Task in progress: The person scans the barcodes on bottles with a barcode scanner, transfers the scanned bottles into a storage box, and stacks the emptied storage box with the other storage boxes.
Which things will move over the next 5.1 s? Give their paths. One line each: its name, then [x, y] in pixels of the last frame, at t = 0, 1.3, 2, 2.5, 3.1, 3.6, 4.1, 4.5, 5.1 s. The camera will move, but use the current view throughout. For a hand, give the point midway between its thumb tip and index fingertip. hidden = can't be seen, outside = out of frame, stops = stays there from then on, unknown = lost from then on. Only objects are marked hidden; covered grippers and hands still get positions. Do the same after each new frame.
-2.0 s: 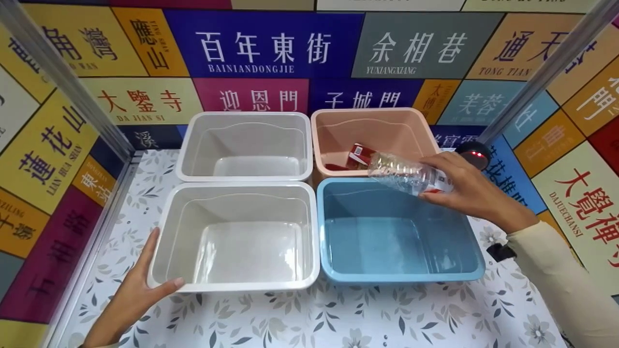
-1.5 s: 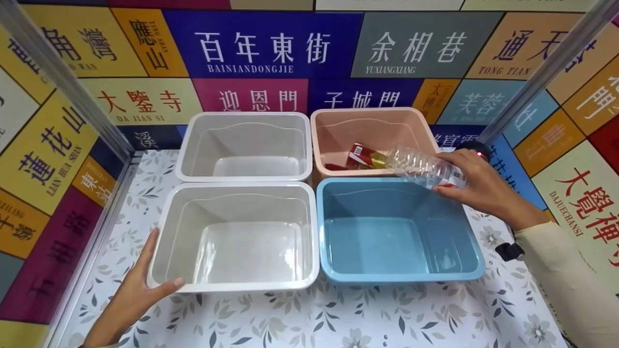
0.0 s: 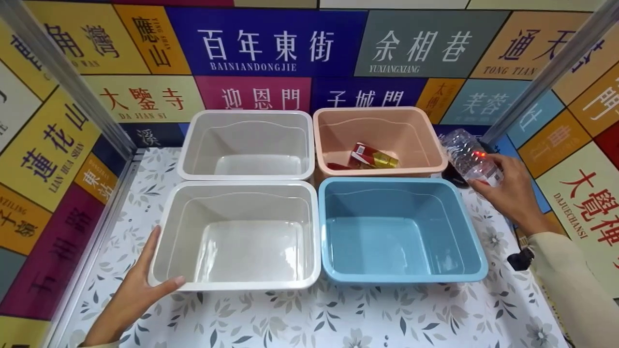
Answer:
clear plastic water bottle: [472, 159] [484, 160] [488, 161] [488, 159] [485, 160] [484, 162] [492, 152] [493, 141] [485, 130]
right hand: [484, 166] [494, 168] [495, 169] [493, 166] [488, 168] [486, 168] [496, 157] [496, 149] [491, 139]

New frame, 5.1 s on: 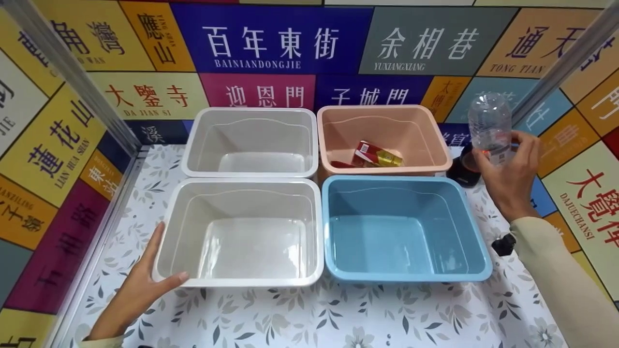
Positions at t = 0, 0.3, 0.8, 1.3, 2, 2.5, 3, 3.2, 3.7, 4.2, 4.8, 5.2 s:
clear plastic water bottle: [491, 129] [486, 124] [466, 125] [446, 125] [409, 132] [386, 137] [368, 142] [361, 142] [347, 146] [333, 148] [316, 147] [298, 149]
right hand: [497, 138] [491, 131] [477, 131] [457, 130] [421, 136] [402, 140] [385, 142] [381, 143] [364, 147] [354, 146] [333, 145] [317, 145]

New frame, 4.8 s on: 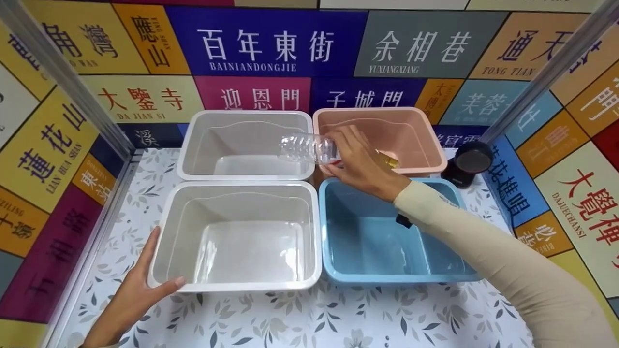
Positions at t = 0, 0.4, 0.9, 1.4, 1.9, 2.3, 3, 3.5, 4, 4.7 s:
clear plastic water bottle: [312, 149] [294, 151] [277, 155] [269, 158] [263, 160] [258, 160] [253, 161] [250, 162] [243, 163] [253, 171]
right hand: [330, 147] [313, 147] [296, 149] [286, 151] [281, 153] [277, 153] [271, 154] [267, 153] [258, 154] [273, 154]

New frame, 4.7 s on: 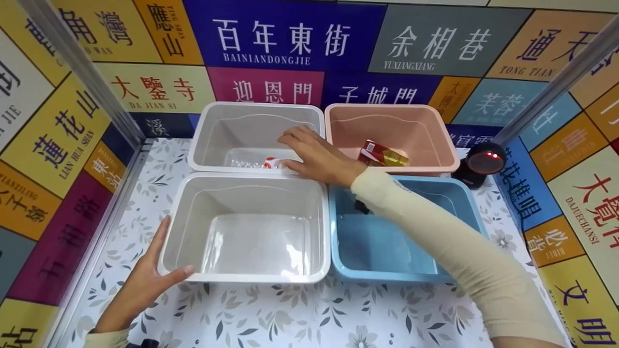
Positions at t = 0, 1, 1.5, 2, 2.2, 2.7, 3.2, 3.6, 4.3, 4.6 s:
left hand: [185, 235] [185, 233] [178, 238] [180, 248] [180, 247] [186, 242] [199, 239] [213, 231] [247, 225] [259, 225]
right hand: [285, 148] [380, 134] [420, 142] [450, 163] [456, 173] [470, 189] [478, 200] [482, 206] [487, 218] [488, 219]

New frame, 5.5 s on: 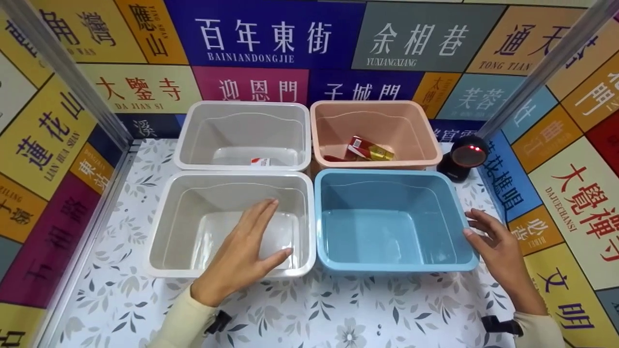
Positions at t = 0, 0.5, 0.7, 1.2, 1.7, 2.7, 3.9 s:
blue plastic storage box: [394, 220] [394, 220] [394, 220] [393, 221] [400, 222] [412, 224] [413, 224]
left hand: [290, 221] [306, 223] [312, 225] [331, 232] [352, 236] [365, 239] [358, 239]
right hand: [472, 216] [473, 224] [471, 228] [469, 230] [478, 232] [490, 235] [489, 236]

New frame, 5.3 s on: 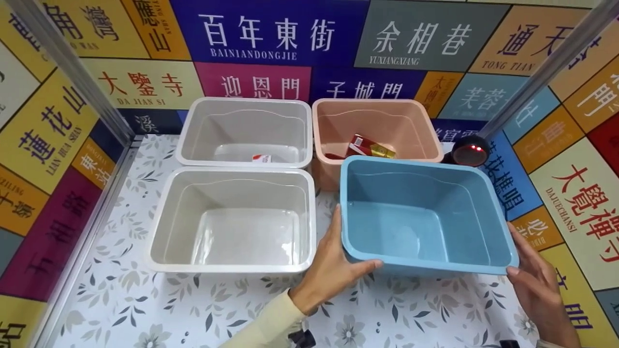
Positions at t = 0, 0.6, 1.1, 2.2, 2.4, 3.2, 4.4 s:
blue plastic storage box: [426, 216] [434, 209] [442, 202] [419, 183] [419, 180] [403, 167] [313, 160]
left hand: [365, 225] [370, 214] [375, 204] [341, 182] [337, 180] [318, 170] [226, 168]
right hand: [516, 240] [532, 234] [542, 227] [521, 211] [525, 209] [515, 199] [425, 188]

